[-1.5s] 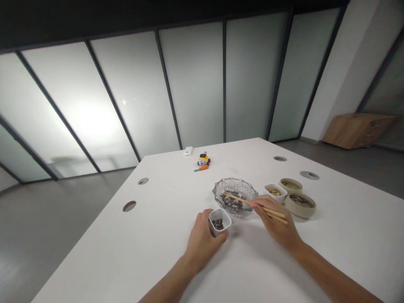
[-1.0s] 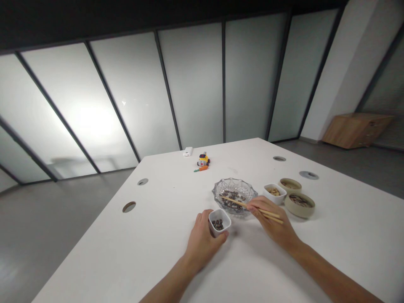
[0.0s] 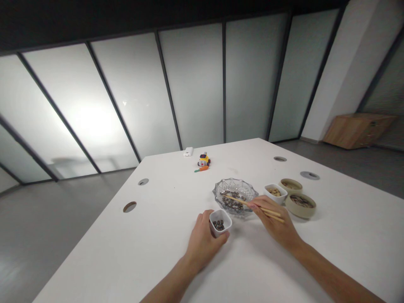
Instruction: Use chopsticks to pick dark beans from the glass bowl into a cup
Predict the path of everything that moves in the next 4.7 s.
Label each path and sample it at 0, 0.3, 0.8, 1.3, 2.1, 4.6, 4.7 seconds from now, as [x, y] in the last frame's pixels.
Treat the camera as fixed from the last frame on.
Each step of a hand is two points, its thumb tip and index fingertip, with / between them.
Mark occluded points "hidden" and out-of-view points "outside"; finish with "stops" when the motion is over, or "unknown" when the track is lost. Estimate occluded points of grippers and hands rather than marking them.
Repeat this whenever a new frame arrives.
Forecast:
wooden chopsticks: [254, 207] [255, 206] [264, 196] [256, 201] [255, 203] [280, 273] [289, 267]
small white square cup: [220, 223] [220, 223] [219, 222] [211, 216] [211, 217] [217, 220] [216, 220]
dark bean: hidden hidden [223, 190] [214, 202] [244, 253] hidden hidden
left hand: [224, 234]/[218, 218] [223, 234]/[218, 219] [222, 233]/[217, 217] [217, 223]/[208, 209] [216, 223]/[209, 212] [222, 229]/[217, 216] [221, 229]/[216, 216]
right hand: [251, 205]/[246, 207] [252, 204]/[248, 207] [271, 189]/[266, 194] [268, 190]/[266, 196] [266, 191]/[266, 197] [290, 296]/[279, 289] [280, 259]/[270, 258]

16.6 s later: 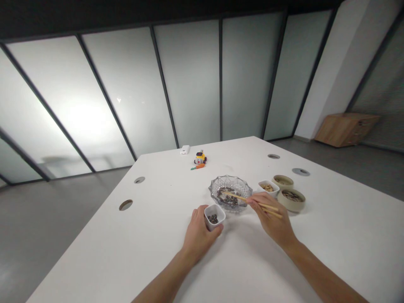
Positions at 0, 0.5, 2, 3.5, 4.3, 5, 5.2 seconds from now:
right hand: [249, 200]/[246, 204] [245, 201]/[242, 204] [245, 200]/[243, 204] [258, 197]/[251, 203] [249, 199]/[247, 202] stops

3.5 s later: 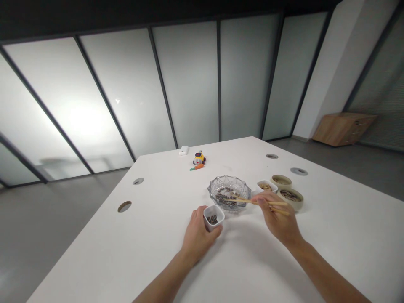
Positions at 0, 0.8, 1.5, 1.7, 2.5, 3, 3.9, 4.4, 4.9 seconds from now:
wooden chopsticks: [258, 203] [256, 200] [253, 199] [252, 199] [258, 198] [266, 198] [249, 193] [252, 194] [249, 197]
right hand: [258, 196]/[250, 203] [249, 199]/[247, 202] [250, 198]/[246, 201] [247, 197]/[246, 202] [255, 193]/[251, 197] [264, 192]/[258, 197] [244, 190]/[243, 194] [247, 192]/[245, 196] [245, 195]/[242, 199]

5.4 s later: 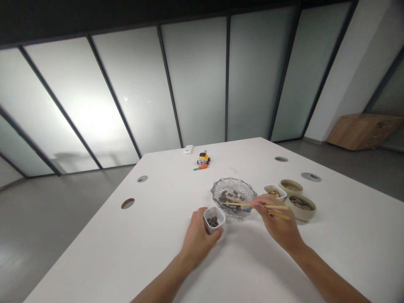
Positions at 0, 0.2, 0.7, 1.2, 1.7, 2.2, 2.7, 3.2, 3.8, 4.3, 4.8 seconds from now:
wooden chopsticks: [256, 206] [254, 208] [255, 208] [254, 210] [263, 200] [259, 203] [248, 208] [250, 209] [250, 210] [249, 208] [253, 208]
dark bean: hidden hidden hidden hidden [217, 196] [213, 205] hidden hidden hidden hidden hidden
right hand: [253, 201]/[250, 207] [249, 204]/[245, 209] [253, 203]/[248, 208] [251, 206]/[246, 210] [266, 191]/[260, 198] [266, 190]/[260, 199] [245, 208]/[242, 210] [247, 206]/[244, 210] [245, 208]/[242, 212] [245, 207]/[241, 209] [251, 204]/[246, 208]

